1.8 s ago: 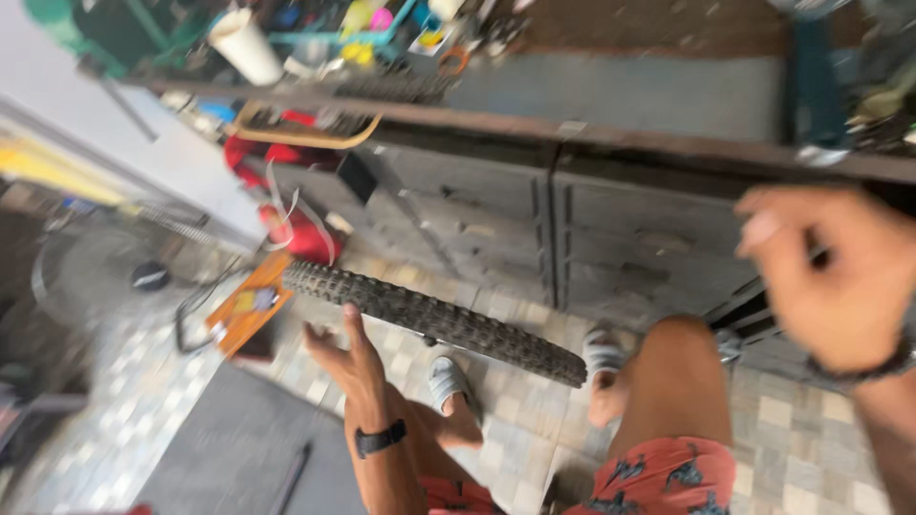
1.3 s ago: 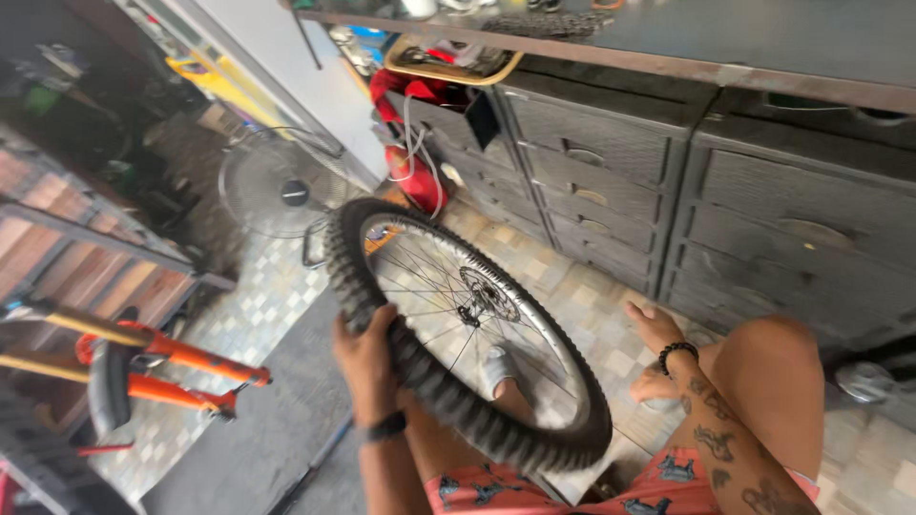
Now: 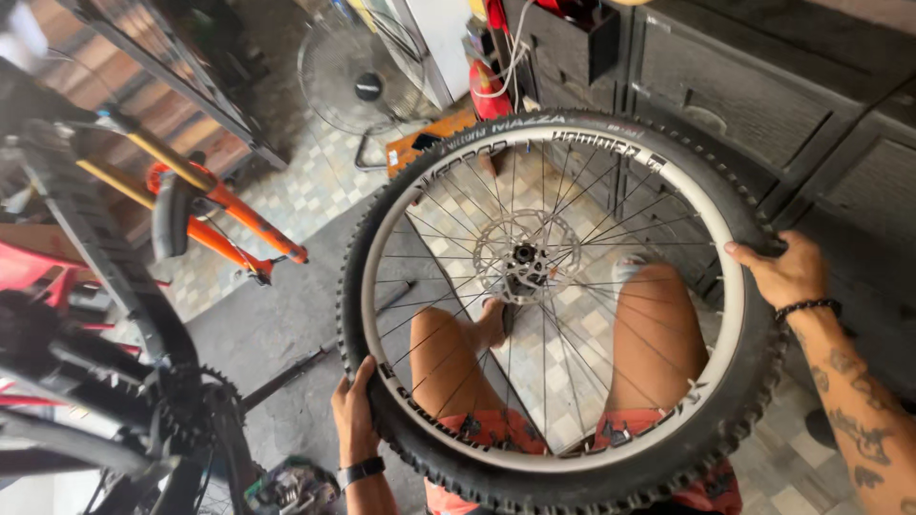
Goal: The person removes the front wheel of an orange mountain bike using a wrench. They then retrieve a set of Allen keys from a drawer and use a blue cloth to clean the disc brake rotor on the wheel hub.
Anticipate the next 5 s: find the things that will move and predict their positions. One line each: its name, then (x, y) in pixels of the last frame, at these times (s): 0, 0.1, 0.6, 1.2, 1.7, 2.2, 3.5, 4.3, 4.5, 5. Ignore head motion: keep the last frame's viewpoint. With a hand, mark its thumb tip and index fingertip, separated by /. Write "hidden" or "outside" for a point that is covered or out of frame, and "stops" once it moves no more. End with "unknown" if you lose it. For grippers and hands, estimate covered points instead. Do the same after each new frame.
bicycle wheel with white rim and disc rotor: (551, 298) (549, 295) (550, 263) (545, 254) (546, 255) (560, 246) stops
black plastic drawer: (866, 236) (866, 236) (866, 236) outside (887, 341) stops
left hand: (367, 363)/(373, 373) (367, 362)/(374, 369) (561, 240)/(553, 235) (551, 260)/(546, 249) (551, 283)/(548, 270) (668, 266)/(681, 244) (857, 312)/(886, 301) (879, 292)/(894, 260) (888, 299)/(896, 254) outside
right hand: (729, 252)/(766, 250) (733, 264)/(779, 260) (788, 242)/(810, 254) (859, 383)/(808, 370) outside (915, 283)/outside outside outside outside outside

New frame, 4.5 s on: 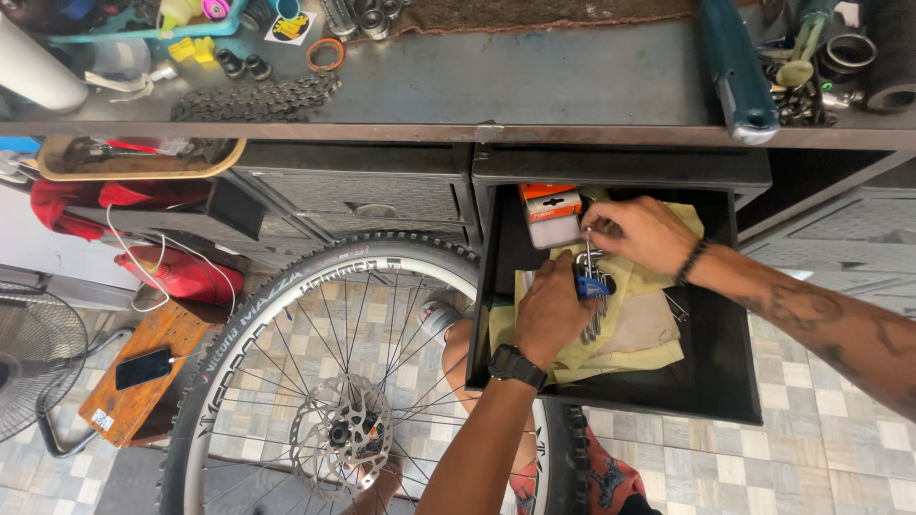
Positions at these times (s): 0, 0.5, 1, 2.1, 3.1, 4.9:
Allen key set in blue holder: (591, 288) (659, 315) (682, 403) (627, 384) (625, 319) hidden
single silver Allen key: (588, 246) (633, 303) (606, 374) (573, 322) (636, 202) hidden
left hand: (597, 301)/(573, 262) (629, 346)/(613, 286) (599, 387)/(579, 318) (599, 380)/(560, 281) (624, 324)/(601, 274) unknown
right hand: (587, 237)/(586, 227) (646, 302)/(639, 273) (624, 367)/(620, 323) (609, 328)/(580, 299) (647, 181)/(643, 167) unknown

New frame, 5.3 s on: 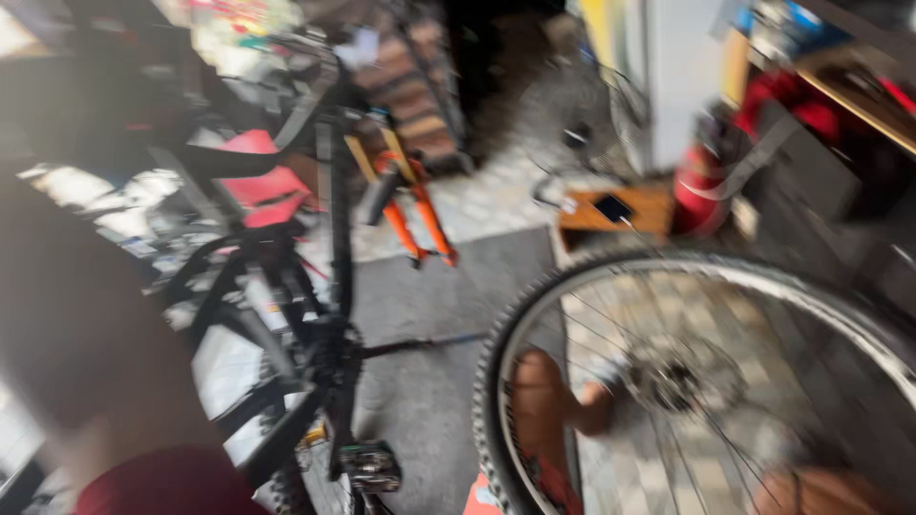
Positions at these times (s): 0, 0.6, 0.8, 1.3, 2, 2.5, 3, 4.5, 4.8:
bicycle wheel with white rim and disc rotor: (694, 401) (694, 401) (694, 401) (694, 401) (694, 401) (694, 401) (700, 406) (725, 413) (729, 409)
single silver Allen key: hidden outside outside (708, 481) (566, 386) (540, 364) hidden hidden hidden
blue cloth: (313, 262) (550, 332) (538, 342) (539, 370) (580, 406) (552, 420) (562, 412) (567, 397) (566, 399)
left hand: (192, 58)/(153, 54) (540, 295)/(527, 292) (523, 365)/(518, 335) (496, 349)/(486, 355) (535, 395)/(546, 408) (534, 378)/(542, 379) (625, 342)/(623, 335) (635, 350)/(646, 351) (631, 354)/(644, 356)
right hand: (810, 507)/(794, 489) outside outside (848, 447)/(826, 454) (572, 414)/(554, 437) (563, 383)/(573, 361) (586, 406)/(556, 403) (601, 394)/(571, 396) (602, 395)/(573, 395)

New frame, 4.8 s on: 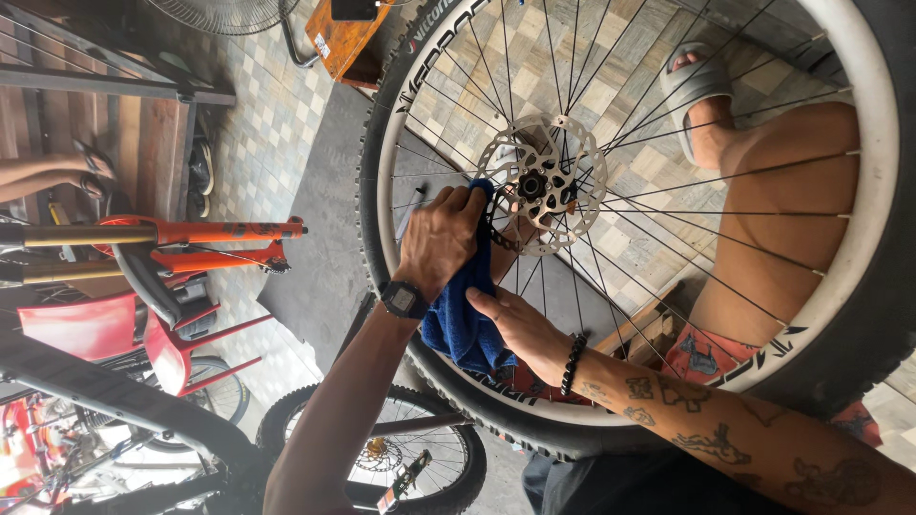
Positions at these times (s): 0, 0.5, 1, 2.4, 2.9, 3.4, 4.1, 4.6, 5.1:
bicycle wheel with white rim and disc rotor: (580, 195) (583, 195) (589, 193) (595, 193) (591, 192) (594, 191) stops
blue cloth: (462, 296) (471, 307) (497, 308) (488, 318) (481, 311) (499, 306) (516, 300) (500, 303) (493, 298)
left hand: (464, 209)/(476, 199) (477, 213)/(481, 204) (510, 188)/(496, 204) (518, 207)/(500, 212) (518, 202)/(499, 205) (521, 202)/(502, 211) (518, 202)/(509, 225) (537, 207)/(522, 210) (540, 203)/(522, 195)
right hand: (472, 293)/(458, 299) (474, 299)/(462, 304) (496, 286)/(493, 282) (482, 301)/(476, 287) (480, 296)/(472, 286) (503, 287)/(497, 284) (515, 293)/(516, 290) (501, 294)/(508, 293) (503, 288)/(498, 290)

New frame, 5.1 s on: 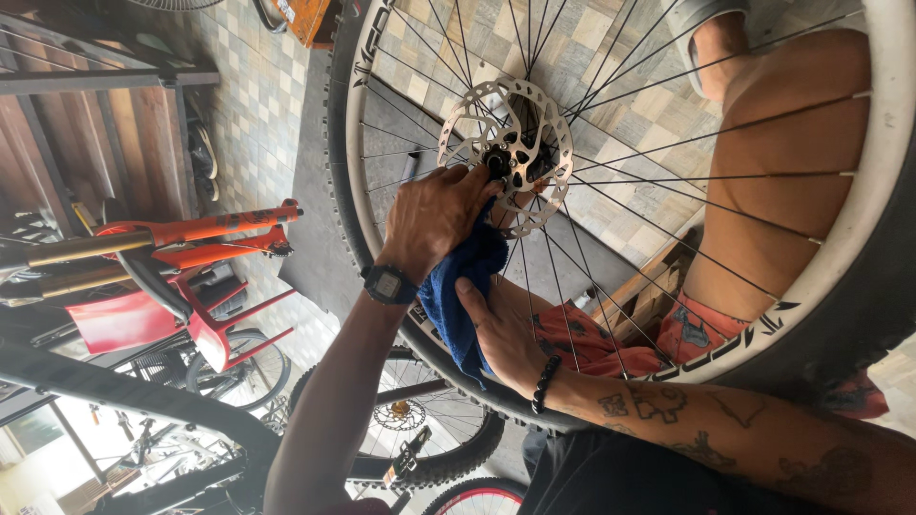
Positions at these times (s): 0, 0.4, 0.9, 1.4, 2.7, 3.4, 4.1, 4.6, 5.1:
bicycle wheel with white rim and disc rotor: (558, 166) (558, 168) (558, 165) (552, 168) (558, 167) (543, 163) (522, 175) (505, 183) (511, 181)
blue cloth: (461, 290) (469, 293) (468, 276) (390, 302) (455, 272) (453, 276) (421, 295) (452, 300) (472, 295)
left hand: (499, 186)/(483, 175) (497, 190)/(474, 184) (456, 184)/(447, 176) (297, 218)/(305, 214) (478, 190)/(490, 175) (482, 196)/(477, 175) (475, 198)/(457, 201) (466, 196)/(460, 204) (462, 188)/(458, 176)
right hand: (466, 283)/(474, 274) (468, 285)/(487, 278) (463, 287)/(474, 274) (434, 353)/(427, 334) (439, 357)/(440, 320) (435, 299)/(447, 305) (475, 304)/(471, 300) (530, 286)/(545, 275) (529, 274)/(545, 261)

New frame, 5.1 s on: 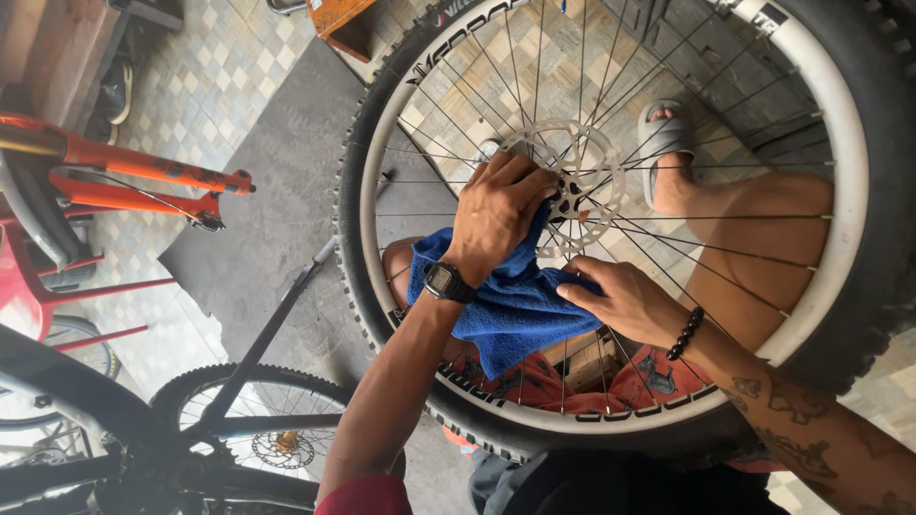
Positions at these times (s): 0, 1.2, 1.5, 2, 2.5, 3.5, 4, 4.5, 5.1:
blue cloth: (508, 298) (512, 296) (512, 295) (511, 296) (513, 297) (508, 289) (502, 280) (506, 279) (514, 288)
left hand: (551, 189)/(552, 178) (553, 189)/(563, 182) (553, 189)/(566, 182) (568, 187)/(541, 187) (557, 179)/(551, 169) (552, 177)/(570, 170) (553, 181)/(564, 168) (555, 174)/(563, 158) (557, 172)/(561, 162)

